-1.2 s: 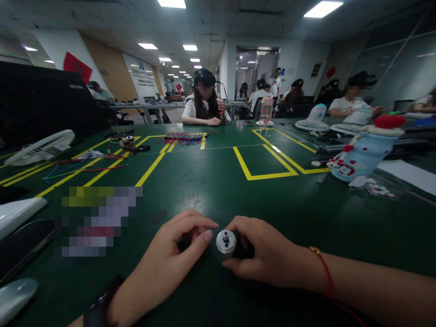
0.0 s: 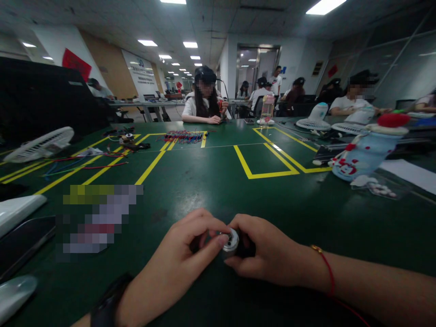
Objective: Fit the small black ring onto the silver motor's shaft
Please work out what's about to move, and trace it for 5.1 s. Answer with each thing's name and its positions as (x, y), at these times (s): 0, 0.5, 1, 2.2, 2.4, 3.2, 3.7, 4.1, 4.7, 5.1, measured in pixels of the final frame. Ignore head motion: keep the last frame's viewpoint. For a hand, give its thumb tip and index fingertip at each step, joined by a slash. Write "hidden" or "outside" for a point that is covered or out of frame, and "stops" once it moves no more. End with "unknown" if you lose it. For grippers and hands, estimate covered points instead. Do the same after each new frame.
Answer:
small black ring: hidden (215, 238) (215, 249) (220, 227) (228, 232) (233, 235) (230, 231) (220, 231) (216, 251) (216, 251)
left hand: (224, 235)/(232, 237) (210, 235)/(217, 239) (202, 220)/(203, 222) (215, 232)/(223, 228) (224, 235)/(234, 231) (190, 204)/(194, 208) (225, 234)/(236, 230) (212, 228)/(222, 232) (211, 239)/(219, 242) (185, 208)/(190, 207)

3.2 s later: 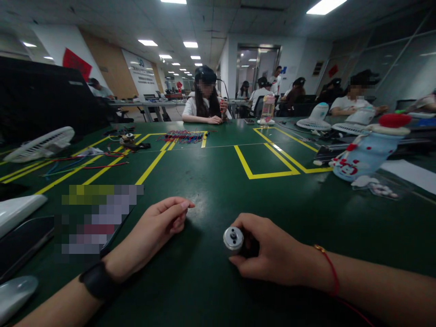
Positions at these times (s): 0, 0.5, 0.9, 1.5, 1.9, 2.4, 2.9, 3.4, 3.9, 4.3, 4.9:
small black ring: (234, 235) (230, 232) (220, 231) (216, 251) (216, 251) (216, 251) (233, 234) (232, 236) (233, 236) (231, 234) (215, 242)
left hand: (191, 204)/(194, 208) (226, 235)/(237, 230) (213, 229)/(222, 232) (211, 239)/(219, 243) (185, 208)/(191, 207) (213, 258)/(217, 247) (228, 236)/(240, 236) (192, 205)/(197, 205) (198, 212)/(202, 212) (226, 235)/(235, 230) (211, 241)/(218, 243)

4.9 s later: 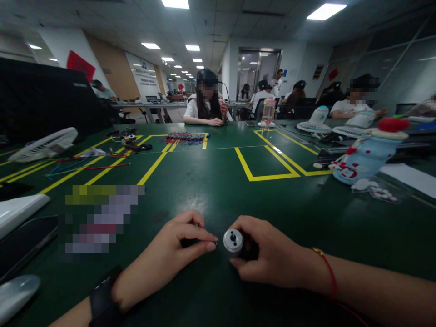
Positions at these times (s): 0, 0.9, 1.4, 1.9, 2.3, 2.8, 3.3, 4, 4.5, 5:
small black ring: (216, 243) (216, 252) (216, 252) (229, 234) (228, 237) (231, 235) (231, 238) (222, 239) (216, 240) (216, 252)
left hand: (212, 243)/(219, 245) (195, 220)/(201, 223) (215, 257)/(218, 253) (223, 236)/(229, 238) (223, 237)/(228, 241) (225, 237)/(235, 240) (205, 217)/(208, 226) (224, 234)/(236, 232) (211, 237)/(218, 242) (192, 214)/(199, 215)

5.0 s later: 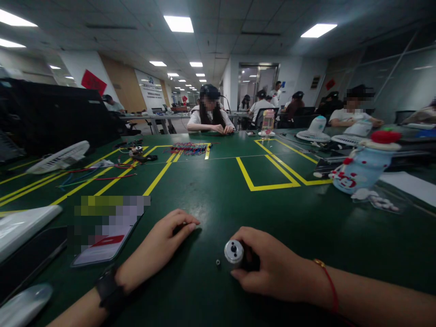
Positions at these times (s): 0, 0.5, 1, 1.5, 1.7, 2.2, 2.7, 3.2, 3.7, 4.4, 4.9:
small black ring: (218, 263) (218, 263) (230, 244) (232, 248) (233, 249) (233, 248) (226, 255) (219, 262) (218, 263) (226, 243) (233, 245)
left hand: (196, 224)/(202, 225) (213, 267)/(217, 254) (226, 246)/(238, 243) (212, 235)/(221, 230) (207, 230)/(211, 234) (212, 237)/(218, 240) (230, 249)/(241, 250) (218, 263)/(221, 266) (205, 258)/(207, 259) (221, 243)/(230, 243) (229, 246)/(239, 245)

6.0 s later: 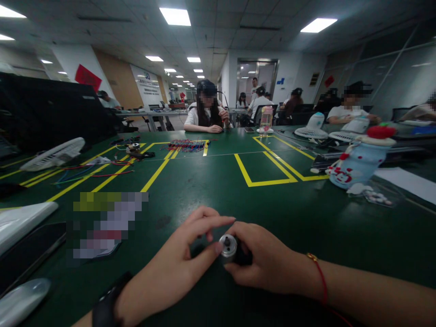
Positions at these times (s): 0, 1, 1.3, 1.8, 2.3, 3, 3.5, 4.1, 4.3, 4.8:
small black ring: (228, 242) (228, 242) (223, 247) (216, 255) (215, 258) (215, 258) (226, 239) stops
left hand: (221, 240)/(236, 225) (214, 254)/(221, 238) (223, 243)/(232, 248) (215, 255)/(218, 257) (202, 229)/(204, 236) (205, 266)/(213, 253) (222, 240)/(230, 241) (205, 228)/(208, 233) (206, 230)/(208, 236) (205, 249)/(214, 250)

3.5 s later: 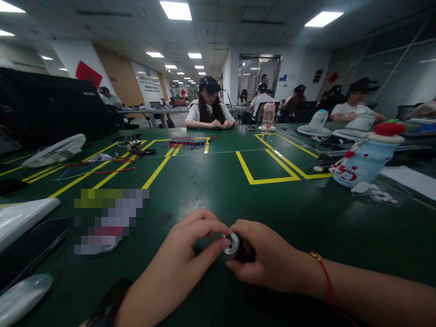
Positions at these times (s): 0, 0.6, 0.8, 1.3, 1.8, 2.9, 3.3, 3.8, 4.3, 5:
small black ring: (230, 237) (231, 239) (231, 239) (232, 239) hidden (217, 256) (217, 256) (228, 237) (230, 241) (232, 240)
left hand: (226, 238)/(233, 239) (208, 225)/(211, 230) (209, 228)/(210, 234) (208, 246)/(217, 247) (229, 238)/(234, 243) (200, 226)/(207, 226) (207, 284)/(217, 255) (224, 238)/(231, 240) (211, 227)/(216, 226) (215, 257)/(218, 251)

